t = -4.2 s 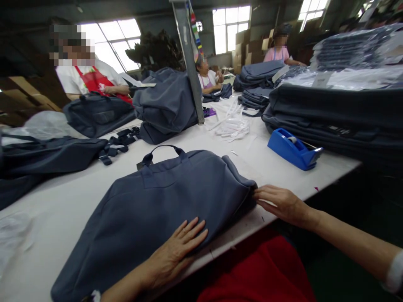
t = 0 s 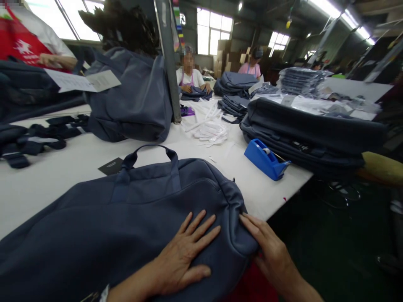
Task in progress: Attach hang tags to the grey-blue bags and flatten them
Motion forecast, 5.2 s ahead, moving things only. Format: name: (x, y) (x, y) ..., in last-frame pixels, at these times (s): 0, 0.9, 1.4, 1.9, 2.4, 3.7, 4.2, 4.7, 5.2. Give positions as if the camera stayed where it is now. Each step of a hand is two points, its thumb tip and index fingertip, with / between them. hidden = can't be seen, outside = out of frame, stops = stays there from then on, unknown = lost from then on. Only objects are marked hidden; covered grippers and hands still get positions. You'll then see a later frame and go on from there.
grey-blue bag with handles and black hang tag: (132, 235) (135, 229) (153, 220) (165, 232) (163, 250) outside outside (105, 297) (127, 271)
left hand: (211, 274)/(219, 231) (228, 298)/(236, 234) (171, 295)/(200, 261) (181, 294)/(177, 250) outside outside outside outside outside
right hand: (245, 250)/(242, 220) (246, 186)/(240, 182) (237, 207)/(239, 220) (243, 224)/(241, 229) (223, 279)/(225, 276) outside outside outside outside

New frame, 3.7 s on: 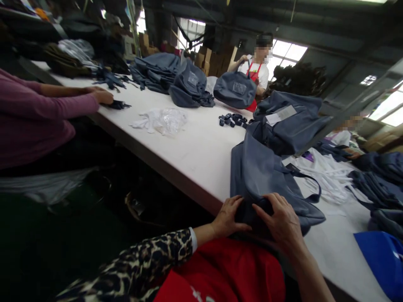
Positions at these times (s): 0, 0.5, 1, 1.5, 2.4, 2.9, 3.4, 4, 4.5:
grey-blue bag with handles and black hang tag: (268, 183) (266, 185) (270, 186) (274, 188) (277, 185) (281, 188) (281, 192) (280, 192) (288, 199)
left hand: (252, 232)/(246, 199) (251, 221)/(246, 198) (249, 224)/(250, 209) (257, 232)/(253, 210) (252, 214)/(251, 208) (279, 215)/(289, 197) (251, 208)/(261, 205) (251, 206)/(259, 204) (255, 199)/(258, 201)
right hand: (254, 202)/(260, 199) (258, 206)/(265, 203) (268, 217)/(271, 206) (276, 217)/(277, 214) (275, 208)/(278, 196) (289, 225)/(283, 211) (329, 241)/(330, 236) (312, 238)/(306, 245) (330, 259)/(332, 277)

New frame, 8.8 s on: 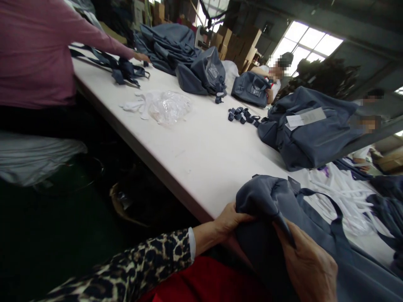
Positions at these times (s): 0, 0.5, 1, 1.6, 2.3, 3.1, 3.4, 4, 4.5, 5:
grey-blue bag with handles and black hang tag: (321, 250) (321, 252) (319, 252) (318, 252) (333, 278) (328, 264) (321, 252) (326, 249) (325, 260) (311, 260)
left hand: (261, 220)/(256, 208) (251, 210)/(253, 212) (240, 199)/(231, 192) (247, 217)/(240, 200) (234, 222)/(232, 222) (232, 182)/(229, 180) (243, 206)/(239, 194) (249, 207)/(241, 199) (251, 216)/(236, 212) outside/(227, 299)
right hand: (284, 230)/(279, 217) (284, 236)/(283, 230) (274, 230)/(270, 221) (269, 230)/(265, 220) (243, 254)/(246, 234) (256, 226)/(248, 209) (268, 228)/(272, 213) (274, 246)/(275, 228) (253, 254)/(257, 233) outside/(260, 287)

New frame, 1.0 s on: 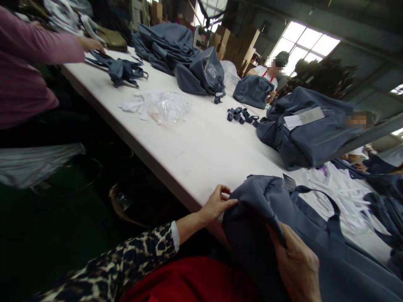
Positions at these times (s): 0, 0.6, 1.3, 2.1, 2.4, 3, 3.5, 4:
grey-blue bag with handles and black hang tag: (318, 250) (317, 250) (331, 274) (326, 261) (319, 250) (324, 247) (323, 257) (310, 258)
left hand: (240, 199)/(231, 191) (247, 216)/(240, 200) (234, 222)/(232, 222) (231, 181)/(228, 180) (243, 205)/(239, 193) (249, 207)/(241, 198) (251, 215)/(236, 211) outside/(227, 298)
right hand: (273, 229)/(269, 220) (269, 229)/(264, 219) (243, 253)/(246, 233) (256, 225)/(248, 208) (267, 227)/(271, 212) (274, 244)/(275, 227) (253, 253)/(257, 232) outside/(261, 285)

